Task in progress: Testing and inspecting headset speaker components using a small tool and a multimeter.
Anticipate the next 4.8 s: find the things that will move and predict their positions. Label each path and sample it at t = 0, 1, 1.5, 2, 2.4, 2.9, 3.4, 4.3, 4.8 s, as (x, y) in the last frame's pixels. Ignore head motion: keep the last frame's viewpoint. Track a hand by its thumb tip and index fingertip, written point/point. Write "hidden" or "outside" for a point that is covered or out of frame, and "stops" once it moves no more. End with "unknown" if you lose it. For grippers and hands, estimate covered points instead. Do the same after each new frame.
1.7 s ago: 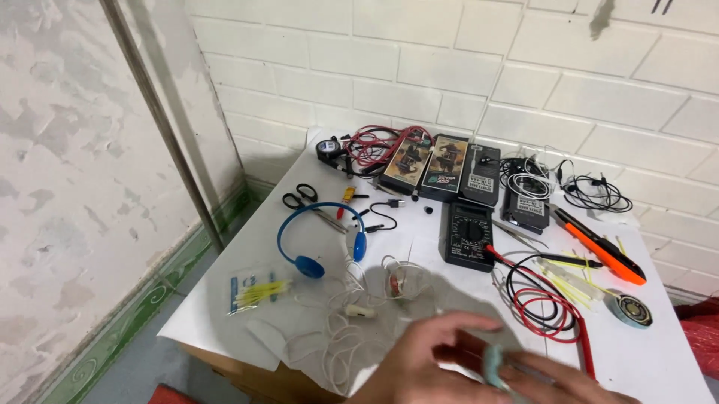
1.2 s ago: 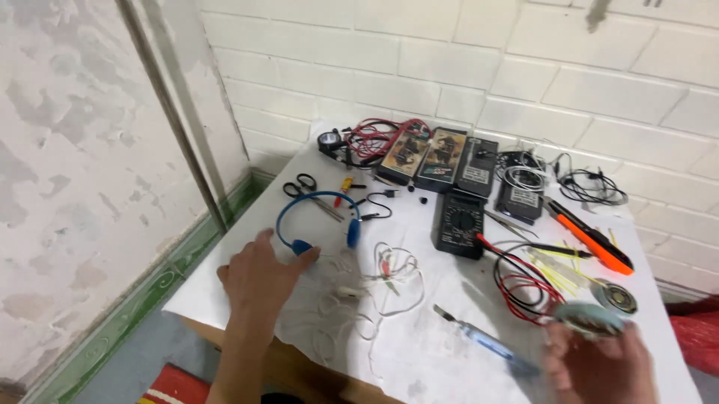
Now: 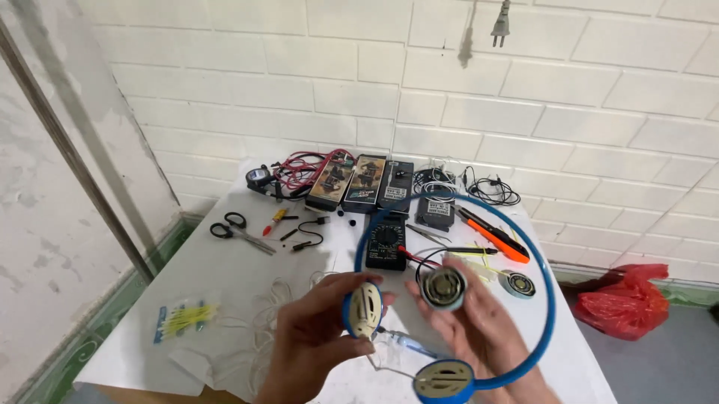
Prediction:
blue headset: (503, 218) (492, 233) (483, 239) (488, 244) (499, 260) (481, 265) (483, 257) (488, 263) (492, 261)
speaker with light blue ear pad: (444, 286) (399, 309) (386, 321) (380, 322) (380, 321) (371, 314) (365, 311) (384, 312) (381, 314)
left hand: (377, 350)/(369, 280) (398, 361)/(379, 294) (393, 365)/(373, 295) (388, 360)/(369, 292) (361, 332)/(363, 283) (346, 312)/(362, 281) (332, 314)/(361, 268) (349, 313)/(363, 274) (355, 315)/(367, 279)
right hand: (465, 298)/(447, 262) (409, 334)/(411, 294) (393, 349)/(397, 318) (390, 348)/(388, 306) (389, 348)/(386, 306) (378, 339)/(380, 303) (361, 339)/(375, 304) (394, 331)/(395, 296) (386, 330)/(393, 300)

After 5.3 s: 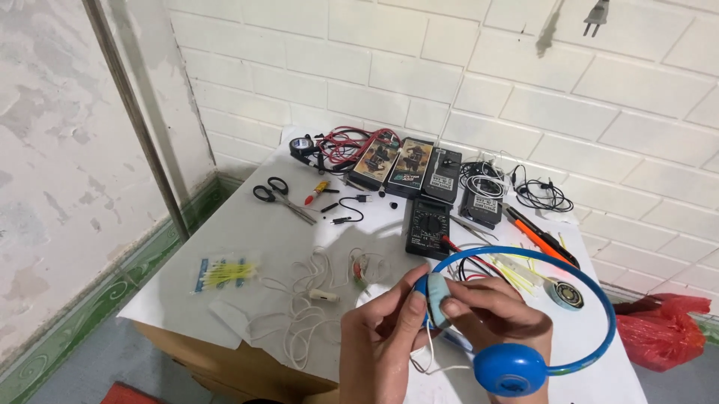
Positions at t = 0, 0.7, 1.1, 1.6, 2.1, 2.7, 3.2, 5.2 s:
blue headset: (571, 269) (553, 275) (569, 275) (571, 273) (568, 272) (572, 273) (573, 273) (627, 293)
speaker with light blue ear pad: (437, 299) (431, 299) (431, 297) (434, 300) (436, 299) (434, 300) (434, 301) (455, 323)
left hand: (418, 292)/(425, 268) (417, 294)/(413, 270) (418, 288)/(419, 272) (418, 285)/(420, 270) (422, 288)/(420, 268) (415, 287)/(421, 268) (418, 287)/(420, 270) (435, 291)/(453, 291)
right hand: (443, 309)/(452, 289) (433, 317)/(439, 292) (440, 302)/(439, 287) (443, 304)/(442, 284) (445, 303)/(447, 282) (440, 312)/(445, 289) (439, 310)/(445, 289) (463, 339)/(474, 311)

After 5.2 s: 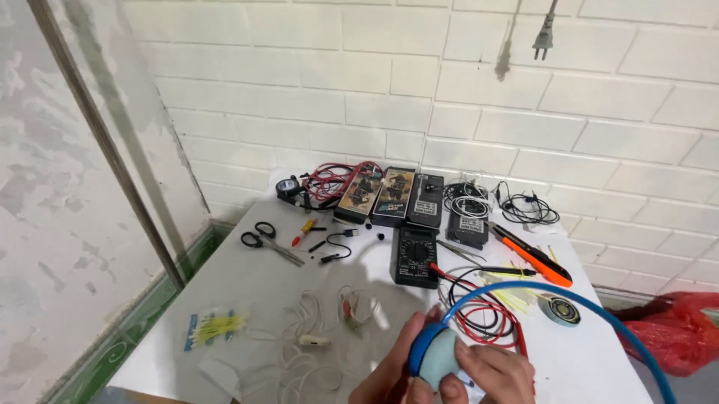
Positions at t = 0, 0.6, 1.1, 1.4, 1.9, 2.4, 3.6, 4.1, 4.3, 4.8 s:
blue headset: (601, 312) (580, 327) (557, 327) (585, 297) (591, 296) (614, 315) (603, 321) (609, 335) (640, 343) (631, 391)
speaker with light blue ear pad: (439, 359) (443, 369) (461, 379) (469, 382) (482, 377) outside (458, 396) outside outside outside
left hand: (415, 328)/(434, 325) (428, 375)/(451, 335) outside/(449, 374) outside/(436, 355) outside/(444, 361) outside/(459, 366) outside/(461, 357) outside/(467, 369) outside/(475, 383) outside
right hand: (448, 376)/(457, 345) (442, 400)/(446, 358) outside/(465, 356) outside/(483, 356) outside/(495, 335) outside/(479, 372) outside/(468, 368) outside/(462, 374) outside/(442, 394) (472, 399)/outside

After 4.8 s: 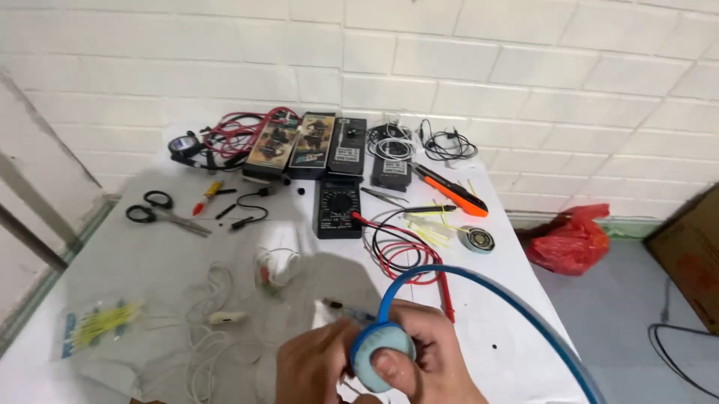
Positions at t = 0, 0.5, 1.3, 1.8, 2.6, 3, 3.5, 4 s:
blue headset: (528, 312) (476, 325) (467, 264) (302, 214) (363, 249) (264, 217) (302, 242) (269, 234)
speaker with light blue ear pad: (384, 356) (387, 359) (341, 359) (267, 362) (254, 366) (249, 368) (279, 379) (266, 391)
speaker with light blue ear pad: (477, 239) (477, 239) (477, 239) (477, 239) (477, 239) (477, 239) (480, 245) (450, 252)
left hand: (379, 378)/(362, 358) (362, 374)/(374, 348) (330, 335)/(361, 324) (220, 342)/(271, 345) (219, 374)/(259, 377) (109, 367)/(240, 373) (183, 357)/(289, 382) (151, 371)/(258, 394)
right hand: (377, 353)/(391, 359) (373, 361)/(396, 353) (357, 337)/(349, 342) (466, 286)/(357, 298) (498, 313)/(415, 343) (508, 228)/(504, 214) (472, 259)/(484, 218) (441, 283)/(476, 215)

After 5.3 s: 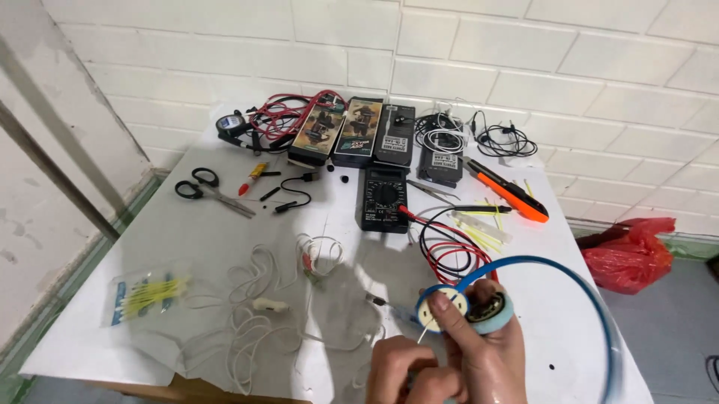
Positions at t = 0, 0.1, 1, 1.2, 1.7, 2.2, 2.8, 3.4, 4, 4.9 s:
blue headset: (579, 281) (601, 290) (631, 297) (628, 326) (603, 323) (619, 292) (611, 283) (591, 260) (577, 360) (418, 383)
speaker with light blue ear pad: (420, 385) (428, 385) (505, 400) (492, 396) (482, 403) outside outside hidden hidden hidden
speaker with light blue ear pad: (489, 310) (502, 305) (512, 299) (485, 314) (478, 326) (458, 355) (443, 361) (425, 344) (471, 372) hidden
left hand: (448, 352)/(462, 395) (481, 340)/(463, 380) (445, 402)/(447, 316) outside/(443, 321) (429, 395)/(428, 317) (422, 383)/(424, 314) (438, 395)/(429, 320) (428, 374)/(418, 307) (445, 381)/(459, 349) (419, 361)/(389, 390)
right hand: (436, 297)/(473, 297) (443, 300)/(466, 288) (514, 302)/(463, 286) (481, 343)/(450, 266) (467, 358)/(461, 288) (466, 400)/(459, 320) (441, 403)/(460, 336) (446, 382)/(435, 326) (451, 384)/(438, 362) (426, 353)/(443, 396)

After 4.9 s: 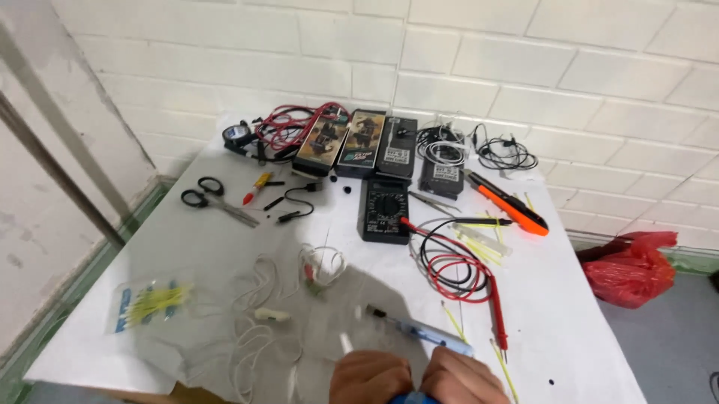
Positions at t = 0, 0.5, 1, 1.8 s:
blue headset: (413, 398) (377, 368) (445, 330) (377, 373)
speaker with light blue ear pad: hidden hidden (414, 370) (423, 392)
left hand: (415, 377)/outside (400, 361)/(398, 388) (429, 359)/(422, 345) (400, 382)/(391, 388)
right hand: (422, 368)/outside (391, 364)/(431, 397) (422, 360)/(436, 358) outside/(419, 381)

